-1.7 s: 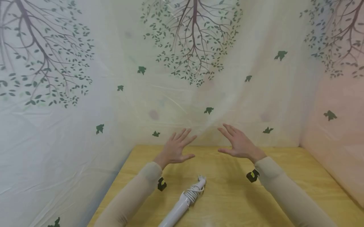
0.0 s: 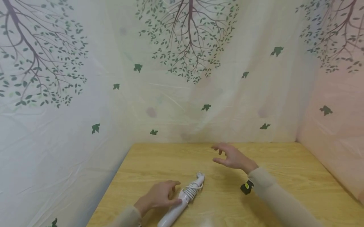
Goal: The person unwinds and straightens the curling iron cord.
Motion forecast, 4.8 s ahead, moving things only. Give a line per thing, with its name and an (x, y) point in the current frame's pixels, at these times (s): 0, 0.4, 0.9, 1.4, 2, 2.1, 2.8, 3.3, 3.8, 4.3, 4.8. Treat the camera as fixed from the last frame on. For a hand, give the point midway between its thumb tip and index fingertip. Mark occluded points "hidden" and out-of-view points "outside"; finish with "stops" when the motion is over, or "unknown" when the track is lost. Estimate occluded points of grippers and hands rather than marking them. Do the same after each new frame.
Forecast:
white curling iron with cord: (183, 201) (182, 201) (182, 200) (185, 188) (190, 180) (191, 179) (193, 175) (193, 175) (193, 175) (193, 175) (192, 170)
left hand: (181, 191) (181, 200) (181, 201) (180, 193) (182, 182) (182, 180) (185, 177) (184, 178) (184, 178) (184, 177) (183, 173)
right hand: (213, 153) (212, 155) (213, 155) (214, 155) (217, 157) (217, 159) (218, 168) (219, 172) (219, 174) (219, 174) (218, 167)

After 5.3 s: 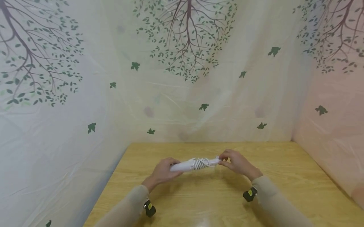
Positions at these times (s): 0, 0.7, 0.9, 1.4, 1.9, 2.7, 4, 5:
white curling iron with cord: (192, 165) (194, 155) (194, 154) (193, 152) (193, 149) (193, 146) stops
left hand: (183, 168) (184, 160) (183, 158) (183, 157) (183, 154) (182, 151) stops
right hand: (219, 162) (223, 152) (223, 151) (224, 149) (225, 146) (225, 143) (222, 138) (223, 142)

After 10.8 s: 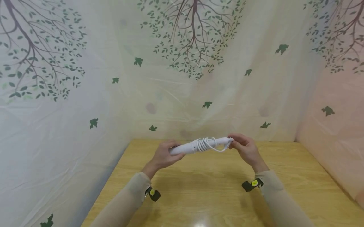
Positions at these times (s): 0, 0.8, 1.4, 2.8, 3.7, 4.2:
right hand: (230, 139) (230, 138) (227, 137) (228, 138) (227, 142) (213, 155)

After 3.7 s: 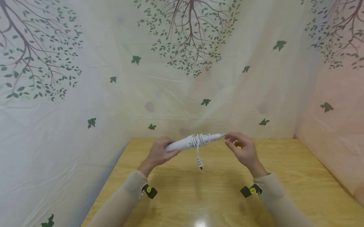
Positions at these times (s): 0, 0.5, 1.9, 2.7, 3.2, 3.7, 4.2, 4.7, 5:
right hand: (226, 140) (211, 153) (203, 160) (223, 139) (238, 127) (241, 136) (232, 154) (225, 171) (224, 172)

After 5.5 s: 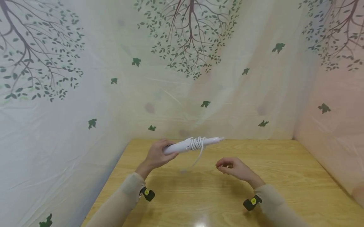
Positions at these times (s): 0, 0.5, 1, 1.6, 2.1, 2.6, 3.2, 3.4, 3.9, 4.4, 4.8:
white curling iron with cord: (188, 144) (189, 145) (189, 146) (189, 146) (188, 146) (187, 148) (187, 151) (185, 150) (184, 151) (184, 149) (181, 147)
right hand: (218, 167) (209, 159) (203, 155) (202, 154) (208, 150) (218, 139) (227, 133) (229, 134) (229, 140) (219, 158) (217, 168)

